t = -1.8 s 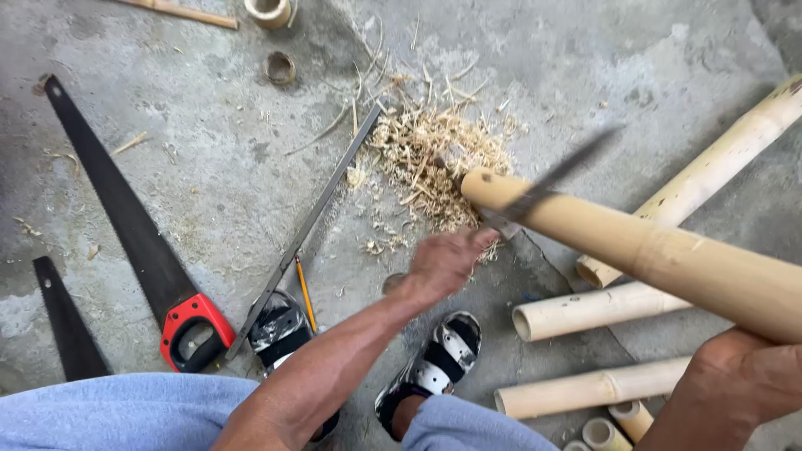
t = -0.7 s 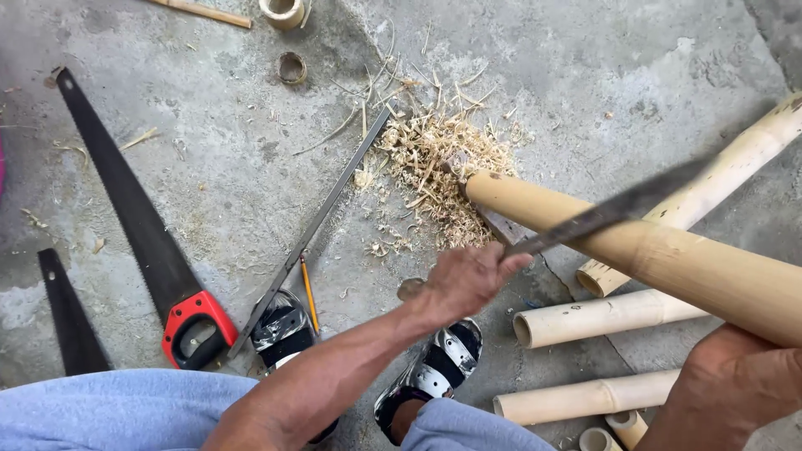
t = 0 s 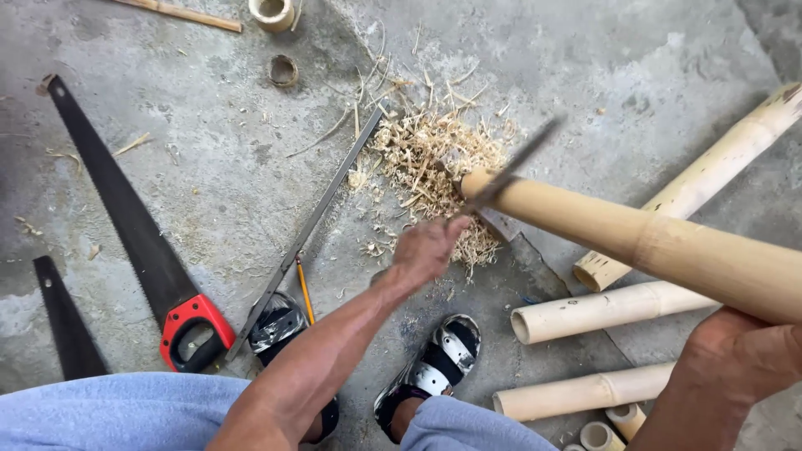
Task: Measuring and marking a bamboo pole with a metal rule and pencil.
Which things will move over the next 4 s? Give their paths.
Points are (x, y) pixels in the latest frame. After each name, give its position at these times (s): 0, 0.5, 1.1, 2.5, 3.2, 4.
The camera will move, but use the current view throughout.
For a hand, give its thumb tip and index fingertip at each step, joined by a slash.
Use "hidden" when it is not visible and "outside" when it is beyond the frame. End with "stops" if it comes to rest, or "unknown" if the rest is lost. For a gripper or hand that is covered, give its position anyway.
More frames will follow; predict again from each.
scraped bamboo pole: (652, 244) (648, 244) (650, 239) outside (512, 409) (598, 444)
machete with wooden handle: (480, 200) (482, 209) (481, 205) (218, 240) stops
left hand: (463, 220)/(447, 248) (458, 236)/(442, 246) (456, 234)/(437, 250) outside/(544, 362) outside outside
right hand: outside outside outside outside (488, 415)/(480, 366) (613, 438)/(543, 371)

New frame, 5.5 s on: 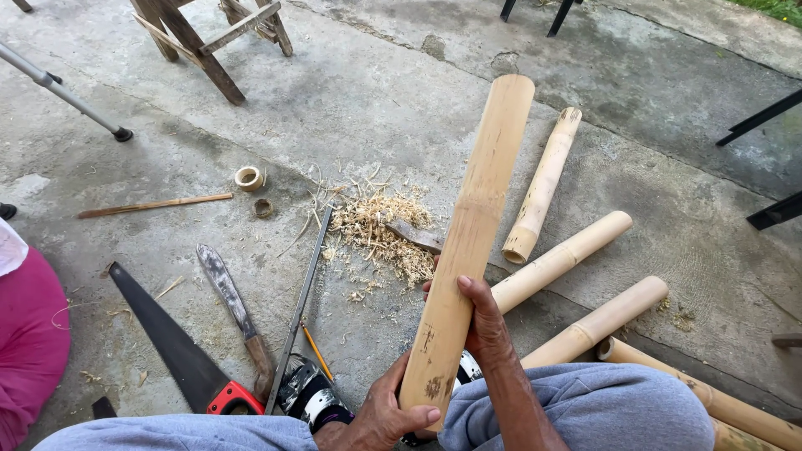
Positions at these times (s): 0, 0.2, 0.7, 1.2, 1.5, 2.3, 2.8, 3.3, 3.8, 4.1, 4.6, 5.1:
scraped bamboo pole: (472, 238) (470, 234) (419, 283) (413, 321) (423, 301) (441, 299) (463, 319) (479, 330) stops
machete with wooden handle: (242, 319) (242, 319) (242, 319) (242, 319) (242, 319) (247, 335) (294, 260) (442, 336) (425, 323) (461, 330) (426, 324) (453, 330)
left hand: (433, 411)/(427, 348) (439, 417)/(423, 345) (444, 393)/(433, 363) (441, 357)/(456, 363) (458, 310)/(487, 338) (278, 365)/(255, 369) (316, 306)/(320, 313) (458, 371)/(436, 386) (434, 345)/(421, 372) (459, 372)/(444, 394) (432, 351)/(423, 376) (458, 363)/(439, 379)
right hand: (464, 279)/(438, 262) (467, 274)/(437, 263) (433, 288)/(405, 299) (450, 334)/(446, 329) (489, 366)/(513, 306) (513, 351)/(549, 318) (541, 364)/(576, 321) (561, 397)/(590, 357) (557, 400)/(593, 357) (556, 404)/(590, 353) (558, 405)/(592, 355) (561, 401)/(597, 351)

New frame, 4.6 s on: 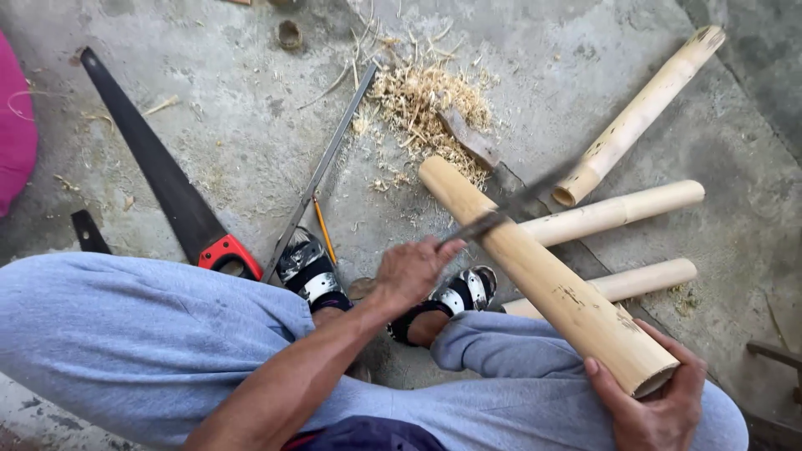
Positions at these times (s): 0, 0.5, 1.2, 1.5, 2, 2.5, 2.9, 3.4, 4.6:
machete with wooden handle: (476, 228) (528, 258) (565, 284) (473, 219) (468, 226) (479, 229) (481, 224) (463, 214) (574, 288)
left hand: (460, 251)/(434, 268) (496, 281)/(460, 284) (512, 298)/(472, 299) (456, 242)/(427, 262) (452, 245)/(428, 268) (457, 242)/(433, 262) (470, 256)/(442, 272) (459, 245)/(437, 257) (517, 300)/(483, 304)
right hand: (588, 361)/(651, 330) (596, 360)/(662, 331) (594, 351)/(658, 325) (592, 359)/(657, 328) (584, 363)/(650, 328) (592, 362)/(656, 332) (599, 347)/(656, 330) (606, 350)/(661, 337) (634, 339)/(665, 342)

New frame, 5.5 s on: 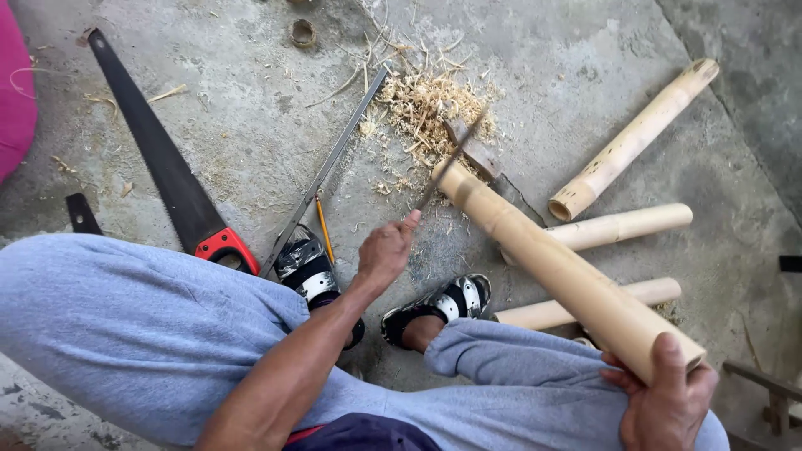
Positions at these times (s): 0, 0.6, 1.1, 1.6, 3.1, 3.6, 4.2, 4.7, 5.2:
scraped bamboo pole: (545, 258) (537, 267) (526, 273) (525, 264) (516, 274) (510, 284) hidden hidden (489, 221)
machete with wooden handle: (430, 190) (422, 183) (579, 317) (551, 287) (535, 299) (534, 299) (216, 182) outside (133, 240)
left hand: (416, 220)/(408, 246) (405, 215)/(399, 245) (529, 347)/(482, 345) (509, 312)/(473, 314) (482, 322)/(458, 309) (480, 314)/(447, 311) (212, 93)/(233, 129) (37, 210)/(19, 234) (154, 283)/(140, 293)
right hand: (663, 339)/(652, 331) (620, 365)/(689, 336) (601, 362)/(666, 348) (612, 354)/(663, 351) (578, 384)/(655, 357) (572, 391)/(650, 365) unknown

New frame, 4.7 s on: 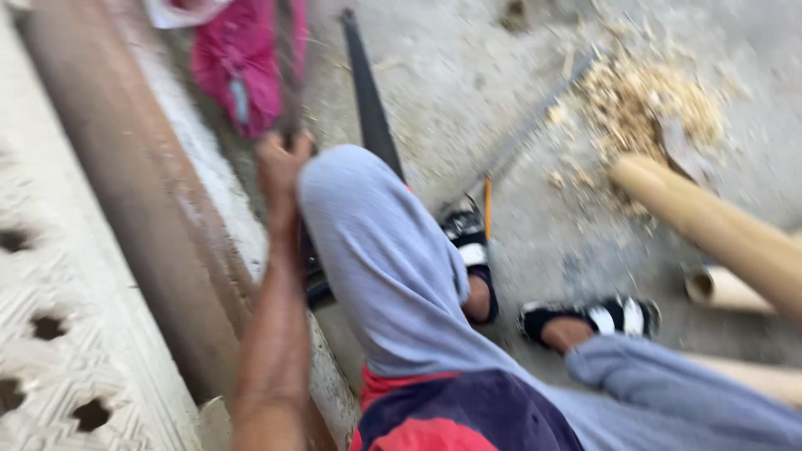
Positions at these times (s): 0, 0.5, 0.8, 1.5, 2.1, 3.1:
scraped bamboo pole: hidden (672, 247) (640, 281) (663, 209) (638, 208) (694, 188)
machete with wooden handle: (291, 94) (338, 177) (346, 162) (420, 126) stops
left hand: (307, 134)/(291, 148) (341, 213)/(329, 218) (355, 199)/(343, 202) (305, 96)/(303, 95) (582, 279)/(560, 248) (689, 346)/(660, 334)

